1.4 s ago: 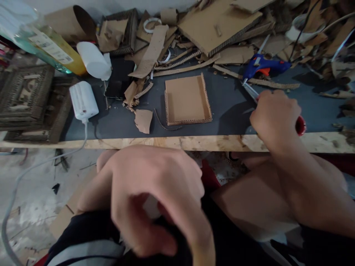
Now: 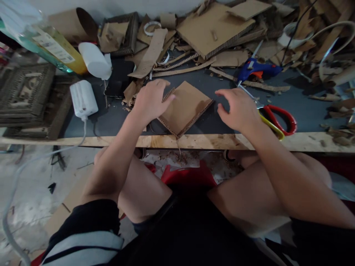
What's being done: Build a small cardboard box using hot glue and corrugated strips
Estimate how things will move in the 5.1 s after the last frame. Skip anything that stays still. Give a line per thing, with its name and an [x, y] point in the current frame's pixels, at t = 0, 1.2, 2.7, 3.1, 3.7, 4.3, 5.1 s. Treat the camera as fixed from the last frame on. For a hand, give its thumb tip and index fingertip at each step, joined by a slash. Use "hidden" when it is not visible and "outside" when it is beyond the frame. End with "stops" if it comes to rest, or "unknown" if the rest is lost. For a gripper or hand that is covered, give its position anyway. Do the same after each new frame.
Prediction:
shallow cardboard box: [183, 108] [193, 119] stops
scissors with red and yellow handles: [266, 113] [266, 113] [266, 113] [266, 113] [266, 113] [266, 113] [251, 114]
short corrugated cardboard strip: hidden [204, 97] [207, 94] [203, 95] [206, 94] [199, 99] [192, 86]
left hand: [170, 102]/[172, 94] [188, 102]/[182, 107] [184, 123]/[192, 117] [181, 125]/[193, 118] [180, 127]/[193, 119] [203, 98]/[199, 104] [184, 86]/[186, 92]
right hand: [219, 105]/[211, 95] [207, 88]/[203, 105] [217, 93]/[211, 94] [213, 93]/[206, 92] [216, 93]/[209, 90] [203, 99]/[195, 93] [239, 118]/[256, 116]

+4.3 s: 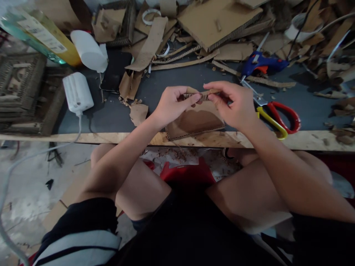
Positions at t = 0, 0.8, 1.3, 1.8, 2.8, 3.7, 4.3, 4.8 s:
scissors with red and yellow handles: [266, 109] [255, 111] [246, 86] [241, 88] [234, 90] [247, 106] stops
short corrugated cardboard strip: [202, 94] [194, 80] [180, 65] [189, 73] [188, 81] [206, 92] [203, 91] [207, 92]
left hand: [206, 93]/[201, 100] [186, 81]/[187, 86] [171, 60]/[181, 79] [182, 77]/[188, 85] [186, 88]/[190, 90] [189, 127]/[195, 116] [183, 127]/[195, 118] [181, 129]/[196, 117]
right hand: [206, 94]/[197, 88] [242, 115]/[260, 113] [227, 94]/[237, 99] unknown

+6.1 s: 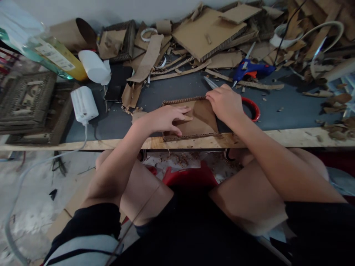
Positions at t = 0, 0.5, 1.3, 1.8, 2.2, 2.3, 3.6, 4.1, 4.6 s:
blue hot glue gun: [251, 70] [251, 70] [242, 73] [245, 60] [223, 77] [223, 77] [233, 74] [237, 73] [232, 71]
left hand: [179, 133]/[193, 120] [191, 108]/[190, 100] [190, 120]/[189, 120] [192, 119]/[194, 117] stops
right hand: [208, 95]/[204, 100] [200, 100]/[196, 101] [244, 82]/[255, 72] [236, 78]/[247, 68] [224, 88]/[231, 82] [226, 87]/[232, 82] [238, 85]/[243, 79] [244, 86]/[249, 75] [230, 86]/[241, 76]

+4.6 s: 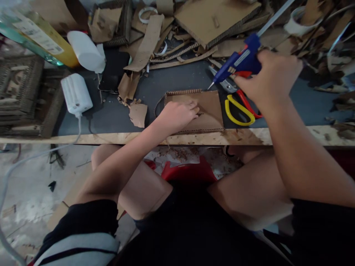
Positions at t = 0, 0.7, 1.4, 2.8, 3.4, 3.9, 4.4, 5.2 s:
blue hot glue gun: [239, 61] [231, 66] [234, 65] [281, 40] [257, 100] [266, 87] [268, 77] [274, 53]
right hand: [236, 77]/[249, 66] [237, 80]/[240, 73] [240, 79]/[243, 73] [272, 68]/[268, 53] [292, 45]/[280, 43] [283, 85]/[275, 74] [251, 66]/[245, 61] [224, 90]/[213, 93]

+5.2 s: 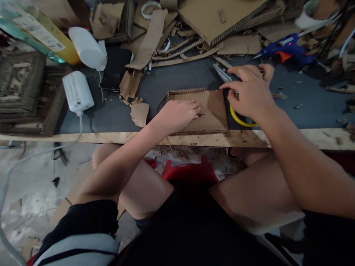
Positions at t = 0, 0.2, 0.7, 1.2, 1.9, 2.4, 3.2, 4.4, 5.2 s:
right hand: [230, 89]/[218, 92] [224, 88]/[216, 92] [220, 84]/[212, 88] [222, 84]/[218, 90] [221, 80]/[216, 87] [218, 87]/[215, 88] [216, 85]/[208, 90] unknown

